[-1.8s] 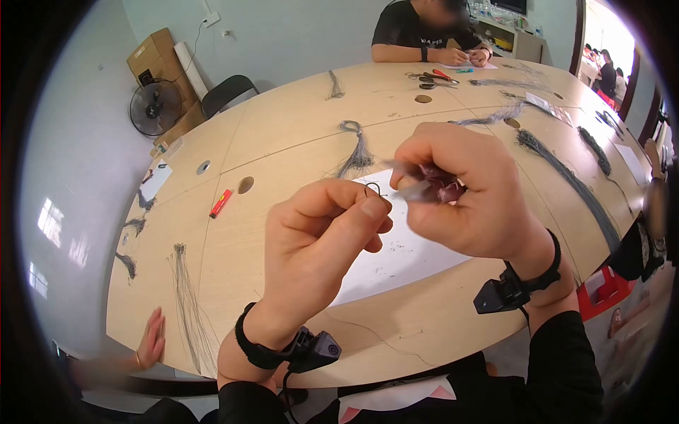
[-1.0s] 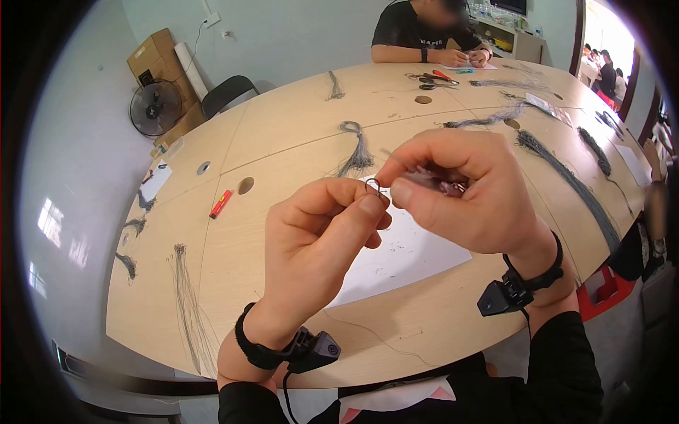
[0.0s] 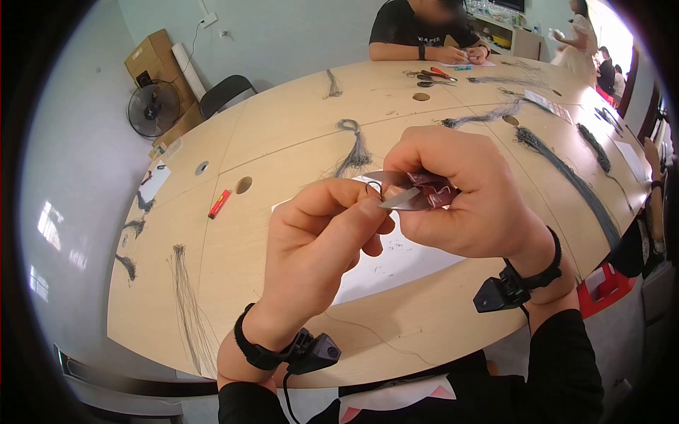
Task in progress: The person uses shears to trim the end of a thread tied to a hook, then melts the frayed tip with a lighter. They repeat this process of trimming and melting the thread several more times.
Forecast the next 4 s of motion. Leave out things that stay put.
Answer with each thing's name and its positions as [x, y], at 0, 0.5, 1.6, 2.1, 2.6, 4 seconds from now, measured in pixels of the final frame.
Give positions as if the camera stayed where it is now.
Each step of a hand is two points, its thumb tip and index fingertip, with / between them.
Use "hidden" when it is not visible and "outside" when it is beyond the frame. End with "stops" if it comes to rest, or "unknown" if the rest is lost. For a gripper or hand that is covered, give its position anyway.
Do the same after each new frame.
pink-handled thread shears: [420, 191] [403, 181] [392, 193] [425, 171] [425, 186] [428, 170]
fishing hook with thread: [375, 189] [347, 180] hidden [358, 190] [366, 194] [378, 197]
left hand: [366, 200]/[375, 203] [339, 198]/[353, 195] [348, 200]/[360, 195] [358, 203]/[366, 197] [362, 210]/[366, 205] [382, 215]/[391, 213]
right hand: [403, 206]/[399, 184] [374, 244]/[379, 168] [371, 240]/[379, 186] [389, 219]/[390, 163] [400, 198]/[399, 189] [393, 186]/[387, 182]

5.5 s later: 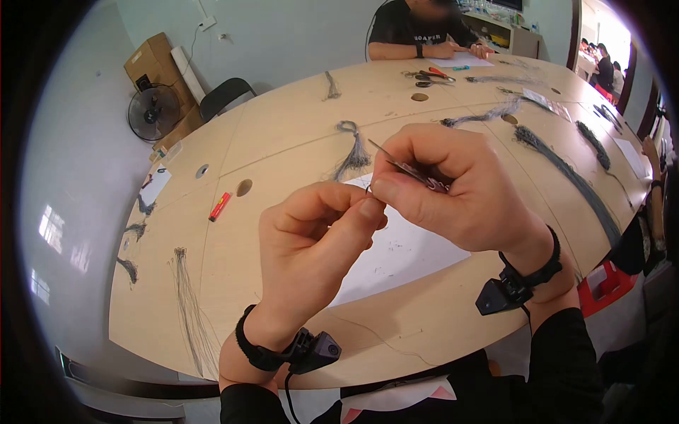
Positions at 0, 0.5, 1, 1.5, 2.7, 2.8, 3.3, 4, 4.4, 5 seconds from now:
pink-handled thread shears: [420, 176] [404, 160] [395, 168] [395, 189] [368, 349] [364, 346] [433, 303] [442, 298] [434, 293] [415, 243]
fishing hook with thread: [369, 190] [341, 153] [342, 166] [282, 170] hidden hidden hidden hidden hidden hidden
left hand: [369, 206]/[373, 204] [338, 166]/[365, 155] [328, 175]/[361, 164] [280, 183]/[304, 170] unknown
right hand: [384, 185]/[383, 181] [367, 180]/[365, 152] [374, 182]/[359, 157] [343, 221]/[334, 175] [357, 367]/[348, 357] [353, 361]/[345, 353] [417, 320]/[412, 308] [427, 315]/[421, 301] [423, 311]/[421, 296] [417, 257]/[420, 243]

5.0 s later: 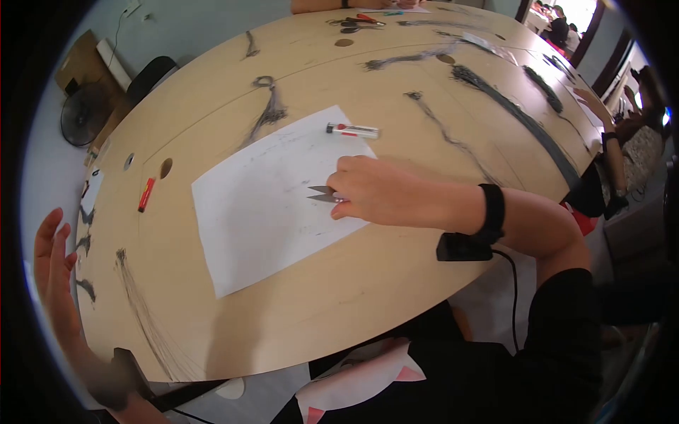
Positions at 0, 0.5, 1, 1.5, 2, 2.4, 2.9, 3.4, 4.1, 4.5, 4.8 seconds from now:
pink-handled thread shears: [339, 195] [351, 206] stops
fishing hook with thread: hidden hidden hidden hidden hidden [220, 100] [223, 98] [236, 101] [252, 74] [249, 81] [192, 63]
right hand: [342, 211]/[344, 195] [420, 75]/[419, 79] [426, 90]/[436, 91] [425, 84]/[428, 84] [297, 64]/[306, 49] [231, 89]/[243, 78] [241, 89]/[237, 78] [259, 94]/[254, 79] [268, 71]/[254, 32] [271, 73]/[253, 39] [249, 86]/[250, 60]

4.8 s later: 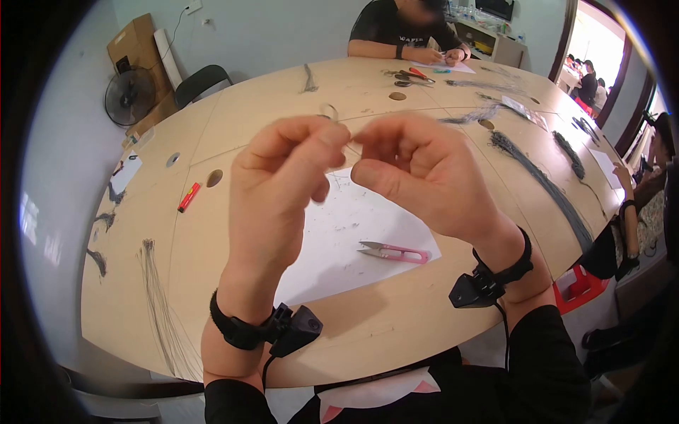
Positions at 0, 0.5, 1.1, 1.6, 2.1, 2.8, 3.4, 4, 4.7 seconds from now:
pink-handled thread shears: [394, 252] [394, 252] [385, 252] [394, 213] [410, 129] [416, 143] [413, 137] [385, 163] [376, 167]
fishing hook with thread: [330, 112] [297, 109] [242, 106] [283, 120] [352, 145] [359, 144] [322, 126] [356, 153] [340, 147]
left hand: [334, 139]/[341, 140] [76, 151]/[78, 152] [241, 133]/[244, 124] [285, 158]/[285, 148] [354, 170]/[352, 168] [360, 167]/[355, 161] [318, 144]/[328, 144] [337, 166]/[341, 160] [333, 172]/[338, 166]
right hand: [378, 150]/[374, 127] [382, 385]/[383, 374] [393, 269]/[398, 250] [381, 221]/[381, 209] [377, 147]/[398, 112] [386, 147]/[419, 127] [391, 151]/[368, 98] [369, 193]/[362, 131] [362, 196]/[352, 144]

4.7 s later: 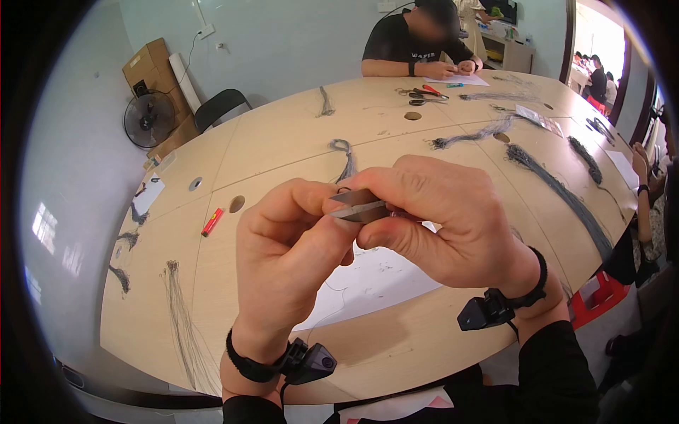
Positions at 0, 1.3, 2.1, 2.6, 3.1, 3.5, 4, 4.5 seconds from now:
pink-handled thread shears: [382, 206] [388, 203] [401, 203] [422, 176] [437, 199] [421, 200] [408, 212] [415, 200]
fishing hook with thread: [345, 192] [347, 194] [361, 202] [358, 199] [370, 198] [354, 198] [361, 201] [367, 204]
left hand: [339, 216]/[344, 210] [351, 220]/[351, 213] [360, 226]/[359, 213] [367, 222]/[363, 210] [371, 219]/[371, 208] [348, 216]/[354, 207] [369, 227]/[372, 221] [372, 224]/[371, 212]
right hand: [366, 238]/[357, 188] [376, 226]/[362, 192] [388, 225]/[373, 185] [403, 210]/[393, 166] [402, 221]/[402, 193] [393, 250]/[391, 185] [392, 250]/[392, 206] [397, 234]/[391, 193]

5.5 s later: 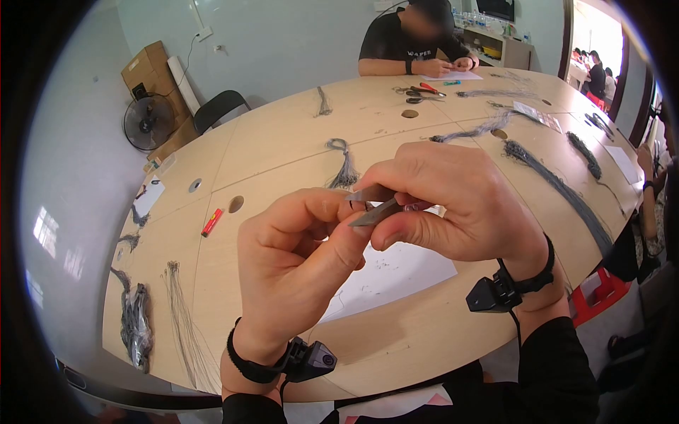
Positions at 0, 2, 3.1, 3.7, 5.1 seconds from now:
pink-handled thread shears: [399, 201] [401, 207] [412, 188] [393, 202] [412, 183]
fishing hook with thread: [359, 205] hidden [335, 195] [361, 206] [352, 201]
right hand: [379, 241]/[383, 194] [389, 243]/[392, 206] [392, 242]/[384, 176] [382, 247]/[375, 187] [387, 227]/[387, 181]

